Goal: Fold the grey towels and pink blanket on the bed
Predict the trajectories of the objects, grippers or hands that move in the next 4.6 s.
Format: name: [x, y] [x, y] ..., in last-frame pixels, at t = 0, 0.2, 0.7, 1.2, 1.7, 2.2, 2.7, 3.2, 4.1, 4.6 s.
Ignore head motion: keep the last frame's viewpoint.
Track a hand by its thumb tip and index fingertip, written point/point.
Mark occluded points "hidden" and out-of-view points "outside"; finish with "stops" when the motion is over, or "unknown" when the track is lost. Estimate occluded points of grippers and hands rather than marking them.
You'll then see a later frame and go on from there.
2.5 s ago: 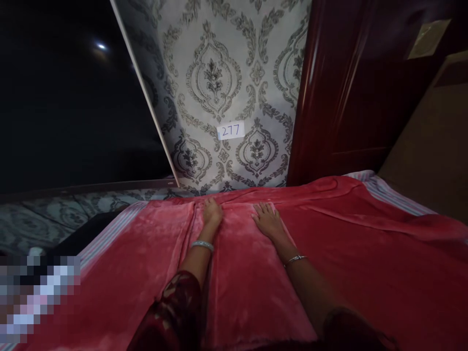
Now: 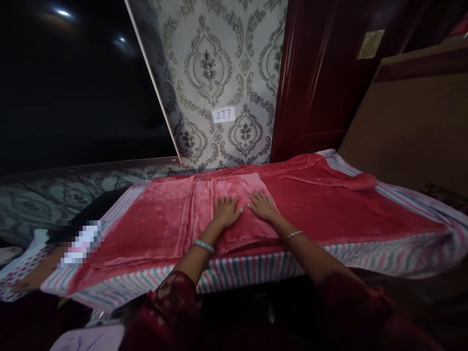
left hand: [243, 210]/[238, 199] [246, 232]/[243, 214] [238, 250]/[237, 227] [223, 249]/[228, 236] [216, 250]/[222, 248] [227, 226]/[226, 210] [236, 235]/[229, 218] [207, 228]/[206, 220] [192, 223]/[189, 214] unknown
right hand: [248, 204]/[247, 194] [250, 209]/[249, 199] [252, 221]/[252, 208] [253, 222]/[253, 210] [253, 223]/[253, 213] stops

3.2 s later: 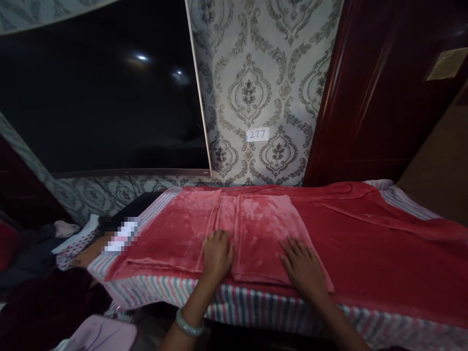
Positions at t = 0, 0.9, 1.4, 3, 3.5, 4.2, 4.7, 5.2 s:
left hand: [231, 246]/[231, 237] [216, 236]/[214, 226] unknown
right hand: [283, 256]/[280, 242] [283, 257]/[280, 242] [283, 256]/[280, 243] [293, 258]/[287, 247] [286, 259]/[280, 248] [287, 259]/[280, 247] [296, 257]/[289, 245] [311, 253]/[310, 239]

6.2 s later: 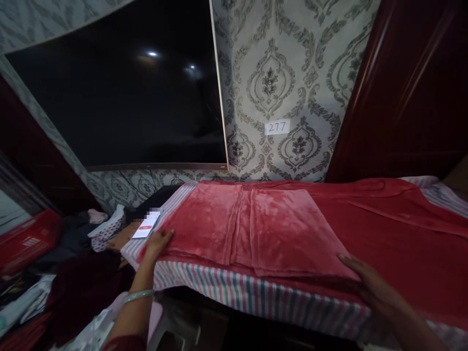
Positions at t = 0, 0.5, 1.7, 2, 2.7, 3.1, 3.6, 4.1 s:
pink fleece blanket: [242, 226] [242, 224] [291, 220] [290, 219] [286, 217] [281, 228] [236, 206] [280, 169]
left hand: [174, 230]/[169, 234] [172, 218]/[169, 220] [336, 256]/[346, 251] [338, 277]/[349, 253] [316, 247]/[332, 237] [272, 232]/[277, 209] [205, 181]/[196, 167] [241, 156]/[230, 145]
right hand: [336, 261]/[331, 254] [335, 255]/[327, 249] [355, 259]/[342, 247] [358, 263]/[347, 249] [359, 250]/[346, 234] [330, 247]/[347, 219] [364, 220]/[351, 199] [371, 161]/[360, 146]

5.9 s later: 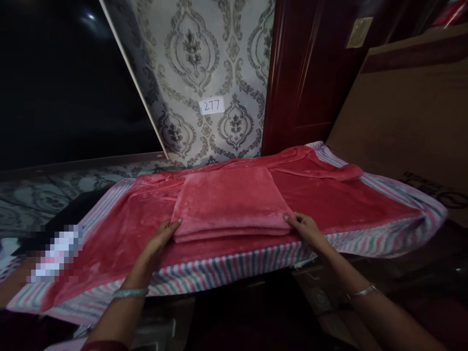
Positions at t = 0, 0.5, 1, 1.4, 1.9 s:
right hand: [286, 216]/[287, 221] [243, 183]/[244, 172] [239, 192]/[243, 181] [240, 191]/[244, 180] [247, 209]/[245, 196]

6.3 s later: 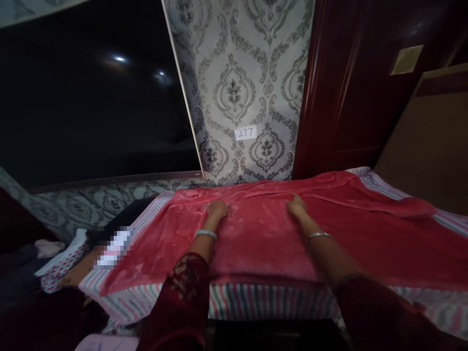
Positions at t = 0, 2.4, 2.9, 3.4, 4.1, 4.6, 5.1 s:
pink fleece blanket: [260, 237] [247, 226] [245, 225] [252, 227] stops
left hand: [227, 204]/[224, 207] [201, 228]/[202, 227] [201, 250]/[196, 247] [199, 252]/[202, 250] [202, 257]/[197, 245] [202, 251]/[200, 250] [201, 250]/[200, 251]
right hand: [284, 200]/[285, 195] [304, 230]/[299, 227] [316, 244]/[308, 244] [314, 254]/[309, 250] [313, 253]/[310, 241] [310, 252]/[309, 253] [313, 246]/[320, 253]

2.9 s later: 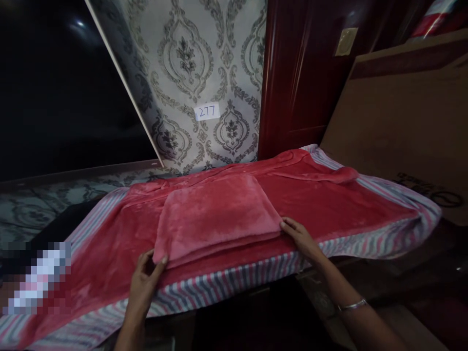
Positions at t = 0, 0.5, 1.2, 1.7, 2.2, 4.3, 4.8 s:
left hand: [165, 254]/[159, 251] [161, 258]/[166, 254] [166, 263]/[161, 249] [166, 256]/[165, 253] [165, 255]/[165, 254] [167, 255]/[167, 252] [166, 263]/[158, 266]
right hand: [280, 222]/[272, 222] [278, 231]/[273, 227] [277, 230]/[274, 219] [275, 230]/[274, 230] [277, 223]/[283, 228] [276, 230]/[276, 230] [278, 234]/[280, 236]

